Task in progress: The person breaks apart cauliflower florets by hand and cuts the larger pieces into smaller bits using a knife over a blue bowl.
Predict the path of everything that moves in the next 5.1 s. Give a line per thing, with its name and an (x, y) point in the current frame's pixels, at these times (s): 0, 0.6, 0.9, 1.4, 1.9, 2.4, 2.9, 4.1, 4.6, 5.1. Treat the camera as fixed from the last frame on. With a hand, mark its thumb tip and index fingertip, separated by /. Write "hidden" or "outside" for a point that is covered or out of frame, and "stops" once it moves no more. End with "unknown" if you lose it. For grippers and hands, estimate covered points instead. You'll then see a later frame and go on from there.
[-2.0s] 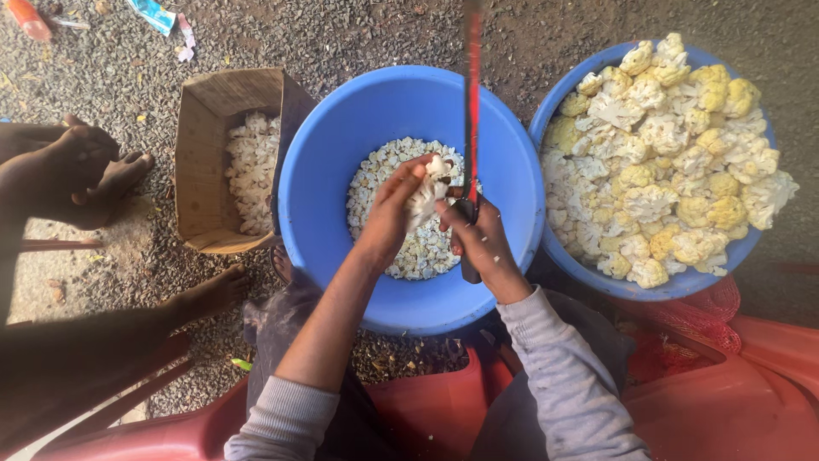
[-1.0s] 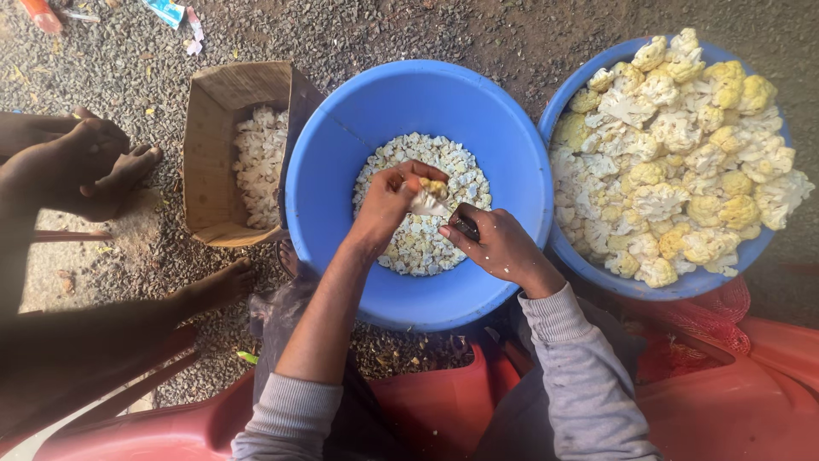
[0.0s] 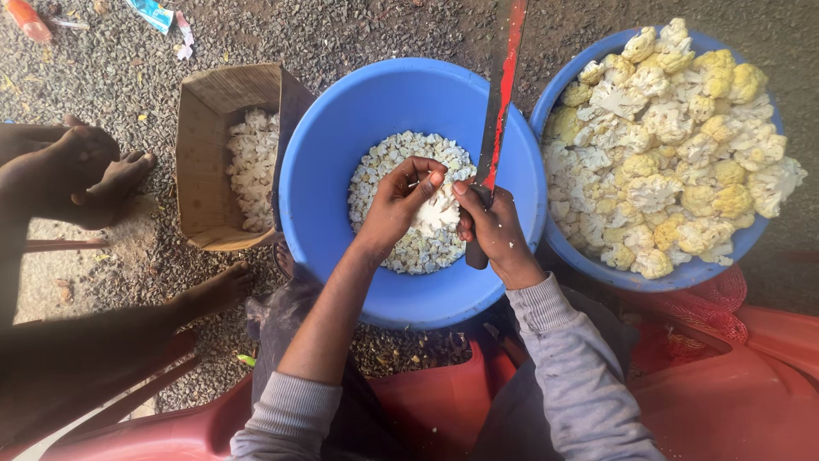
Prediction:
long red and black knife: (495, 128) (489, 127) (459, 135) (386, 155) (412, 131) (250, 86) (476, 112) (495, 107) (380, 143) (409, 138)
white cauliflower floret: (436, 207) (432, 180) (410, 173) (412, 203) (398, 196) (355, 218) (426, 192) (402, 168) (400, 170) (396, 172)
left hand: (435, 174)/(443, 172) (423, 168)/(436, 162) (399, 162)/(395, 154) (419, 176)/(417, 175) (374, 180)/(392, 165) (328, 186)/(344, 168) (415, 178)/(426, 166) (415, 172)/(399, 152) (389, 158)/(405, 149) (395, 162)/(407, 153)
right hand: (462, 184)/(458, 203) (440, 192)/(451, 176) (439, 204)/(444, 215) (403, 243)/(418, 256) (387, 218)/(391, 200) (245, 171)/(256, 133) (431, 206)/(439, 179) (427, 191)/(442, 180) (409, 216)/(429, 226) (409, 215)/(418, 229)

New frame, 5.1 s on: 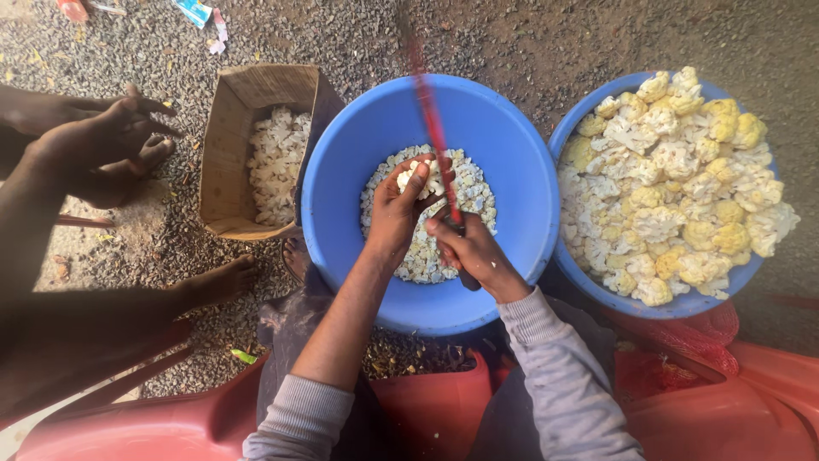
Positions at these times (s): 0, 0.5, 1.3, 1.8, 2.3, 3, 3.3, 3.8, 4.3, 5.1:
long red and black knife: (438, 147) (474, 128) (445, 151) (460, 138) (465, 139) (435, 148) (422, 153) (575, 153) (578, 192) (420, 136)
white cauliflower floret: (422, 178) (442, 181) (416, 187) (422, 181) (436, 184) (426, 179) (421, 165) hidden hidden hidden
small cauliflower floret: hidden hidden hidden hidden hidden hidden hidden hidden (551, 220) (393, 174)
left hand: (424, 168)/(434, 161) (437, 179)/(436, 169) (428, 171)/(435, 166) (416, 175)/(430, 152) (442, 182)/(445, 160) (414, 162)/(427, 152) (420, 168)/(422, 147) (516, 227)/(518, 211) (546, 231)/(540, 221) (378, 161)/(391, 156)
right hand: (430, 220)/(435, 235) (459, 188)/(469, 184) (431, 214)/(423, 224) (439, 201)/(444, 201) (436, 202)/(448, 210) (416, 226)/(430, 237) (418, 228)/(424, 240) (537, 198)/(526, 206) (572, 186)/(559, 190) (427, 221)/(423, 205)

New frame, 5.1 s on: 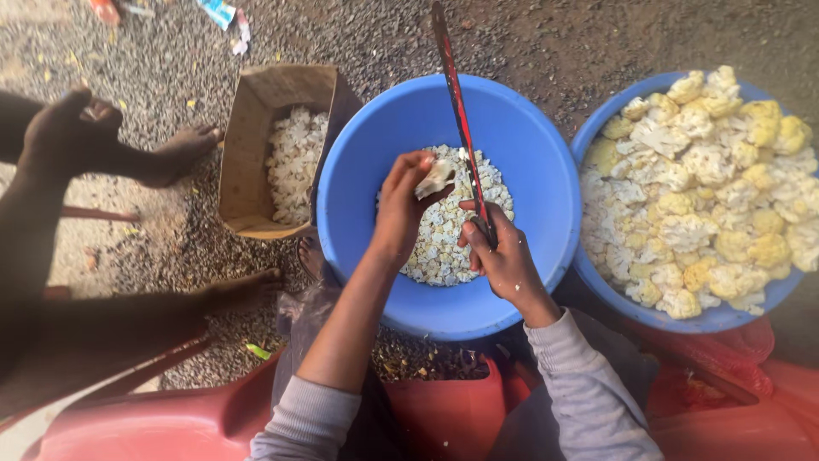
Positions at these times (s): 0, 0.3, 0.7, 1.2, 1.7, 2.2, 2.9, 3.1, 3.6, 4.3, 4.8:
long red and black knife: (465, 138) (437, 152) (493, 135) (433, 158) (422, 161) (508, 146) (441, 147) (432, 152) (479, 150) (507, 149) (536, 143)
small cauliflower floret: (435, 177) (435, 172) (430, 176) (431, 182) (450, 191) (350, 148) (439, 179) (439, 180) (461, 189) (478, 197) (455, 177)
left hand: (421, 163)/(434, 158) (442, 159)/(437, 150) (436, 164)/(425, 146) (400, 152)/(433, 149) (450, 177)/(451, 148) (314, 152)/(351, 135) (413, 150)/(455, 156) (450, 166)/(461, 163) (457, 175)/(475, 160) (470, 199)/(488, 178) (455, 181)/(458, 172)
right hand: (468, 225)/(464, 208) (453, 232)/(453, 223) (479, 214)/(476, 210) (445, 241)/(442, 235) (438, 253)/(440, 255) (478, 215)/(467, 216) (449, 231)/(452, 237) (450, 232)/(455, 233) (469, 218)/(458, 230) (481, 206)/(478, 212) (496, 197)/(489, 193)

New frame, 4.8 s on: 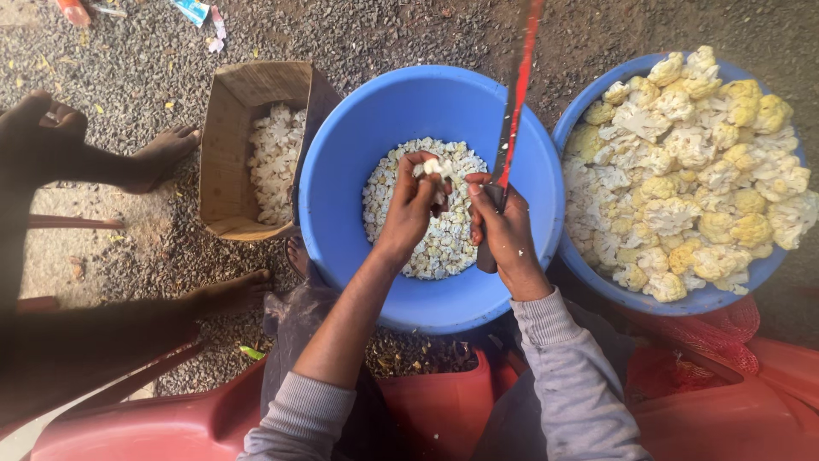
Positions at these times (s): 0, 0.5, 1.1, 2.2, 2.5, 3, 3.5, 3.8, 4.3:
long red and black knife: (509, 131) (403, 140) (502, 139) (615, 129) (613, 129) (614, 98) (612, 115) (407, 149) (413, 152)
small cauliflower floret: (433, 170) (416, 176) hidden hidden hidden hidden hidden hidden hidden
large cauliflower floret: hidden hidden hidden hidden hidden (596, 215) (423, 211) (382, 202) (408, 215)
left hand: (432, 174)/(435, 164) (406, 152)/(410, 138) (430, 168)/(432, 154) (579, 229)/(581, 214) (575, 236)/(576, 210) (601, 236)/(596, 199) (411, 187)/(436, 176) (354, 172)/(397, 169) (429, 205)/(437, 188)
right hand: (472, 187)/(466, 184) (424, 230)/(426, 234) (476, 203)/(464, 209) (576, 178)/(557, 173) (568, 180)/(553, 174) (563, 167)/(545, 160) (546, 175)/(528, 172) (430, 239)/(424, 238) (412, 255)/(422, 261)

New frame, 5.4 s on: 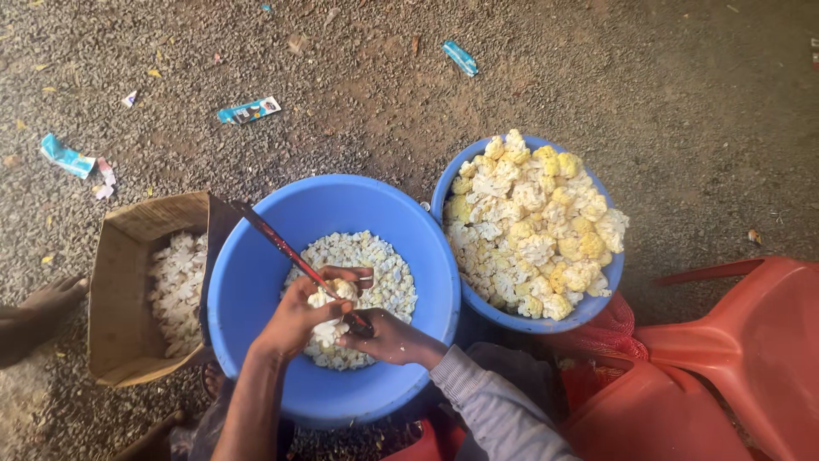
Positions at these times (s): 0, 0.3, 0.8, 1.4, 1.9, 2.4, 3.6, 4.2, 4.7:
long red and black knife: (297, 261) (296, 267) (344, 243) (297, 247) (326, 292) (340, 241) (348, 230) (296, 275) (312, 270)
large cauliflower floret: (331, 311) (332, 321) (337, 282) (339, 319) (338, 321) (352, 295) (357, 287) (328, 334) (336, 325)
left hand: (353, 309)/(356, 284) (350, 315)/(353, 290) (332, 268)/(319, 248) (266, 258)/(314, 252) (316, 261)/(324, 252) (275, 260)/(303, 247) (282, 265)/(295, 248) (267, 263)/(298, 251) (283, 254)/(303, 233)
right hand: (338, 343)/(352, 341) (335, 352)/(350, 352) (333, 315)/(339, 287) (329, 350)/(342, 296) (335, 350)/(340, 314) (341, 325)/(341, 302) (343, 306)/(342, 290) (323, 358)/(321, 325) (329, 347)/(327, 327)

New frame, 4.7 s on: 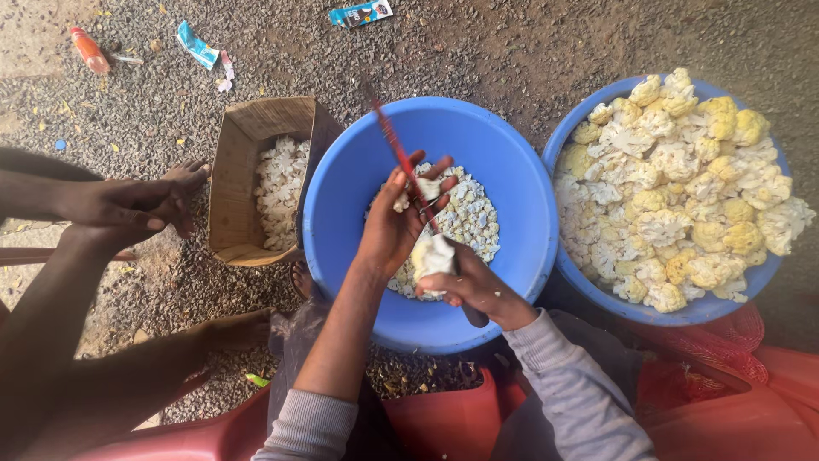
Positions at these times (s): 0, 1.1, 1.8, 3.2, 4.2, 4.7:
long red and black knife: (420, 199) (455, 153) (472, 164) (495, 167) (433, 162) (446, 173)
large cauliflower floret: (433, 260) (418, 214) (431, 212) (451, 225) (441, 218) (435, 223)
left hand: (397, 175)/(418, 158) (402, 182)/(429, 183) (403, 187)/(417, 185) (455, 209)/(465, 201) (449, 203)/(453, 185) (451, 204)/(454, 197)
right hand: (423, 279)/(422, 259) (446, 233)/(448, 241) (448, 234)/(449, 239) (470, 215)/(469, 215) (457, 238)/(469, 241) (448, 241)/(449, 254)

